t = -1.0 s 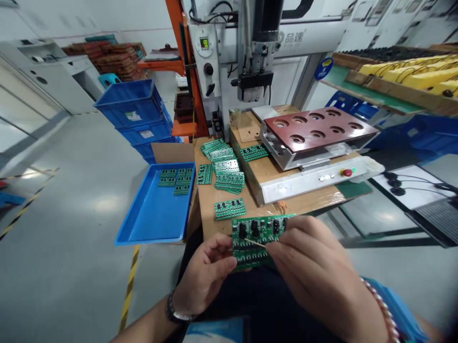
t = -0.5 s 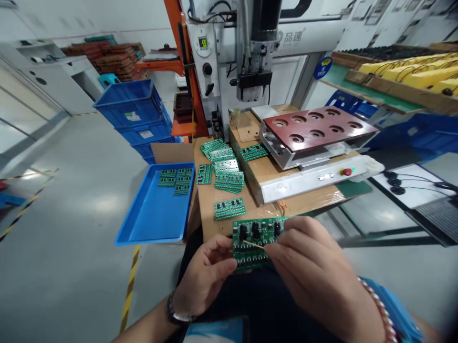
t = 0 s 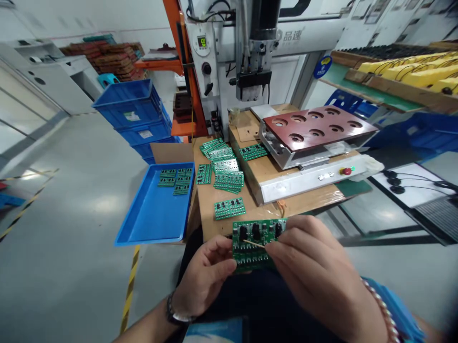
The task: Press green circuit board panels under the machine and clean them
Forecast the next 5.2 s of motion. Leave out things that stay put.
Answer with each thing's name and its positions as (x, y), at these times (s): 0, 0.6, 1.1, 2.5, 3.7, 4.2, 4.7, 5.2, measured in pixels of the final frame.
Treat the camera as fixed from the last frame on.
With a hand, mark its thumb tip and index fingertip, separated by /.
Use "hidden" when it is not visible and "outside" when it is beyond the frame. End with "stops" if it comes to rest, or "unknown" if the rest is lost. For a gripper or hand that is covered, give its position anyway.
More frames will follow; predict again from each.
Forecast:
green circuit board panel: (264, 244) (262, 246) (261, 245) (259, 244) (141, 207) (162, 194) stops
thin wooden stick: (255, 244) (260, 240) (261, 238) (260, 234) hidden hidden hidden (237, 182)
left hand: (237, 263)/(236, 250) (234, 262)/(230, 247) (231, 261)/(228, 245) (231, 260)/(227, 245) (124, 208)/(127, 208) (153, 189)/(153, 190) (155, 190)/(154, 190) (196, 210)/(198, 211)
right hand: (276, 253)/(267, 255) (279, 250)/(272, 250) (281, 243)/(271, 247) (281, 241)/(270, 244) unknown

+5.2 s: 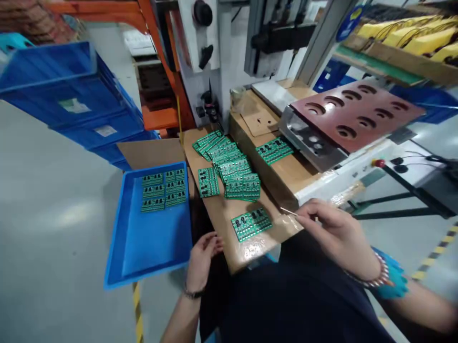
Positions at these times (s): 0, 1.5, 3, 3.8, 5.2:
green circuit board panel: (251, 224) (322, 308) (343, 336) (345, 339) (345, 341)
thin wooden stick: (291, 212) outside outside outside outside
left hand: (212, 235)/(212, 232) outside/(280, 342) outside outside outside
right hand: (299, 218)/(299, 223) outside outside outside outside

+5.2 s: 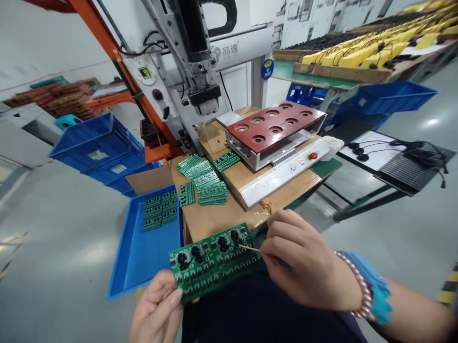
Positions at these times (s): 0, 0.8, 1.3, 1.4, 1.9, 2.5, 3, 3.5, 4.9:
right hand: (268, 254)/(266, 262) (268, 251)/(266, 261) (272, 251)/(270, 261) (272, 251)/(270, 261) (272, 248)/(269, 255) (272, 247)/(268, 254) (271, 252)/(265, 260) (273, 250)/(268, 258) (264, 253)/(257, 261)

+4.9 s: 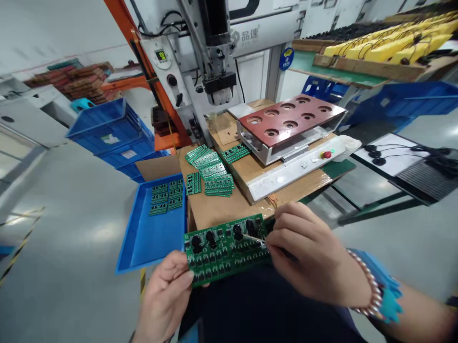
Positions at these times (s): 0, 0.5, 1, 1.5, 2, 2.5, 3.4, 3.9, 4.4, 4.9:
right hand: (274, 244)/(267, 250) (274, 250)/(270, 257) (276, 248)/(272, 255) (271, 250)/(266, 256) (272, 251)/(270, 260) (277, 249)/(272, 256) (275, 251)/(273, 260) (275, 251)/(274, 261) (274, 249)/(270, 256) (276, 244)/(271, 251)

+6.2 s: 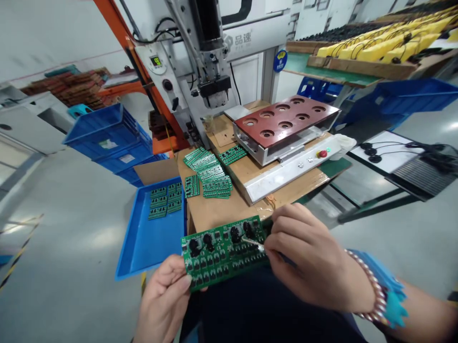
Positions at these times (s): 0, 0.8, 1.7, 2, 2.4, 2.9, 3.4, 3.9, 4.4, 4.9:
green circuit board panel: (224, 252) (224, 251) (236, 254) stops
thin wooden stick: (254, 242) (254, 247) (240, 251) (240, 250) (237, 253) (239, 254) (242, 251) (240, 257) (238, 253) (242, 257)
left hand: (190, 273)/(187, 269) (191, 272)/(188, 269) (203, 277)/(202, 267) (204, 280)/(202, 270) stops
right hand: (272, 250)/(270, 257) (271, 251)/(272, 260) (259, 256)/(254, 263) (258, 255)/(254, 262) (256, 259)/(253, 267) (259, 260)/(256, 269) (260, 259)/(257, 267) (258, 263)/(257, 271) (257, 259)/(254, 267) (262, 264)/(259, 272)

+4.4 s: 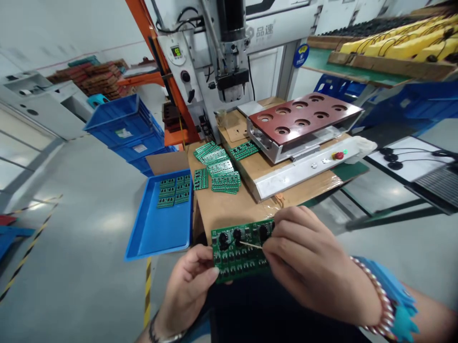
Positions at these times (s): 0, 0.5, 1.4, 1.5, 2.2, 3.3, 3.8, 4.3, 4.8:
thin wooden stick: (252, 245) (255, 249) (255, 248) (255, 245) (254, 237) (253, 240) (249, 247) (243, 246) (242, 250)
right hand: (271, 252)/(268, 260) (276, 258)/(272, 265) (274, 255)/(271, 264) (275, 255)/(271, 262) (271, 243)/(268, 250) (271, 249)/(268, 256) (267, 253)/(264, 263) (261, 251)/(259, 258) (261, 258)/(259, 265)

